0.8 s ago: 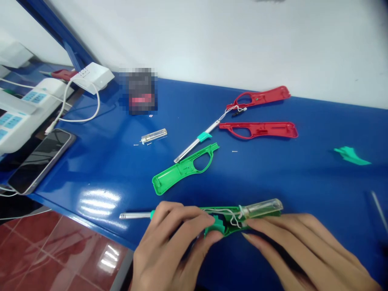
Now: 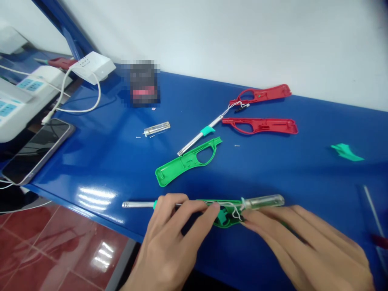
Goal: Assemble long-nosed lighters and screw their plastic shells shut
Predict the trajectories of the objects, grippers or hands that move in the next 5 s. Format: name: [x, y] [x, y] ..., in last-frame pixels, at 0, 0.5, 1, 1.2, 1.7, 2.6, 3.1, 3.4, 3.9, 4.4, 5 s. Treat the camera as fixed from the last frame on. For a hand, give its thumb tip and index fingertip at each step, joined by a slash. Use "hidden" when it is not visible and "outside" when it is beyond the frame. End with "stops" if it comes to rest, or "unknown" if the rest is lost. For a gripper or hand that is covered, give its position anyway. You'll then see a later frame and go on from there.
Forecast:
teal plastic trigger: [221, 216] [219, 215] [218, 215] [218, 214] [218, 215] [216, 214] [218, 214] [217, 215] [220, 214] [230, 218] [228, 219]
clear gas tank with tube: [264, 202] [254, 188] stops
left hand: [192, 218]/[217, 210] [186, 211]/[215, 212] [189, 208]/[215, 211] [191, 208]/[214, 212] [194, 207]/[213, 212] [194, 208]/[213, 212] [196, 209]/[215, 211] [193, 207]/[212, 213] [196, 207]/[216, 214] [205, 210]/[227, 212] [204, 210]/[224, 214]
right hand: [268, 244]/[244, 217] [261, 275]/[238, 220] [272, 246]/[242, 219] [269, 242]/[242, 219] [260, 224]/[242, 218] [261, 229]/[244, 221] [251, 214]/[246, 213] [255, 212]/[247, 212] [258, 219]/[243, 217] [257, 212]/[251, 223] [248, 217]/[246, 227]

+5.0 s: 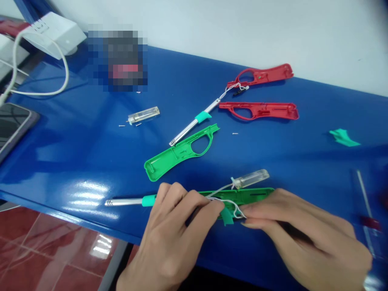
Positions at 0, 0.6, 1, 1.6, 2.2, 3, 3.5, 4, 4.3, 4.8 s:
teal plastic trigger: [227, 213] [227, 213] [226, 208] [225, 205] [226, 204] [228, 204] [227, 204] [228, 204] stops
left hand: [201, 205]/[222, 208] [200, 209]/[223, 211] [200, 205]/[220, 206] [207, 195]/[214, 190] [209, 194]/[214, 191] [209, 193]/[215, 191] [205, 195]/[216, 193] [208, 197]/[216, 202] [210, 197]/[215, 203] [211, 199]/[214, 198]
right hand: [248, 210]/[246, 220] [252, 215]/[248, 222] [248, 210]/[241, 211] [249, 208]/[241, 214] [249, 207]/[241, 217] [252, 210]/[243, 216] [251, 206]/[243, 212] [253, 216]/[240, 219] [254, 217]/[242, 220] [241, 209]/[232, 200]

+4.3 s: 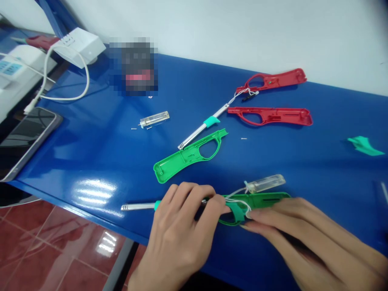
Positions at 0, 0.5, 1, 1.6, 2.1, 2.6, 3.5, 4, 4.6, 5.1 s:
left hand: [218, 203]/[223, 208] [218, 204]/[221, 203] [214, 202]/[223, 202] [199, 204]/[221, 196] [197, 201]/[221, 196] [204, 205]/[226, 202] [235, 217]/[239, 205] [233, 217]/[238, 204] [233, 215]/[237, 204] [233, 213]/[237, 205]
right hand: [263, 226]/[251, 228] [250, 217]/[240, 206] [246, 222]/[238, 207] [249, 216]/[239, 205] [250, 213]/[235, 201] [251, 222]/[241, 204] [278, 221]/[255, 216] [268, 205]/[253, 216] [267, 212]/[256, 217] [284, 267]/[250, 217]

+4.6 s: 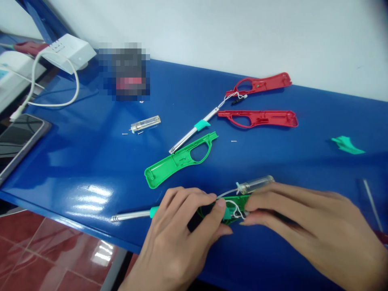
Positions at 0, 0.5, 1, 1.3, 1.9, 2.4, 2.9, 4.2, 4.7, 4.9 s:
clear gas tank with tube: [256, 184] [256, 184] [256, 184] [253, 189] [243, 186] [248, 185] [253, 184] stops
left hand: [224, 218]/[228, 207] [224, 216]/[228, 208] [224, 216]/[226, 206] [223, 217]/[226, 206] [218, 215]/[225, 204] [219, 218]/[223, 202] [219, 219]/[224, 201] [220, 207]/[231, 214] [216, 211]/[228, 215] [221, 204]/[224, 215]
right hand: [256, 214]/[247, 219] [273, 269]/[241, 219] [268, 229]/[243, 219] [260, 205]/[244, 218] [243, 199]/[251, 220] [238, 201]/[247, 212] [259, 220]/[240, 215] [260, 216]/[245, 221] [253, 220]/[245, 216] [261, 221]/[254, 203]

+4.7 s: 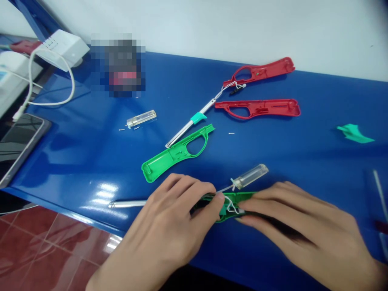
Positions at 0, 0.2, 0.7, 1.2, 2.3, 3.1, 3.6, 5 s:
clear gas tank with tube: [250, 176] [250, 176] [250, 176] [250, 176] [247, 178] [255, 197] hidden hidden
left hand: [210, 203]/[224, 208] [214, 196]/[220, 207] [204, 198]/[207, 213] [209, 193]/[209, 218] [219, 221]/[226, 201] [215, 214]/[225, 201] [217, 217]/[226, 203] [216, 214]/[209, 198]
right hand: [250, 212]/[241, 209] [258, 213]/[250, 195] [258, 211]/[256, 198] unknown

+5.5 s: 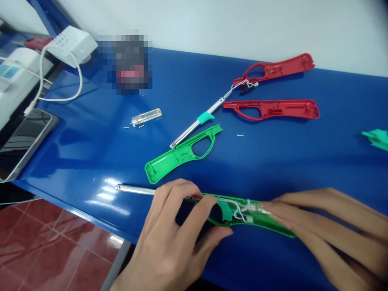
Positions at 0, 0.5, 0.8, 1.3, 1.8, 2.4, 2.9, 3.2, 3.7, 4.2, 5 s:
left hand: [221, 218]/[215, 202] [222, 219]/[215, 204] [222, 219]/[215, 203] [231, 223]/[242, 208] [232, 214]/[247, 210] [173, 205]/[192, 193] [180, 209]/[199, 201] [199, 215]/[220, 204] [194, 208]/[223, 203] [213, 210]/[230, 205] [184, 207]/[207, 201]

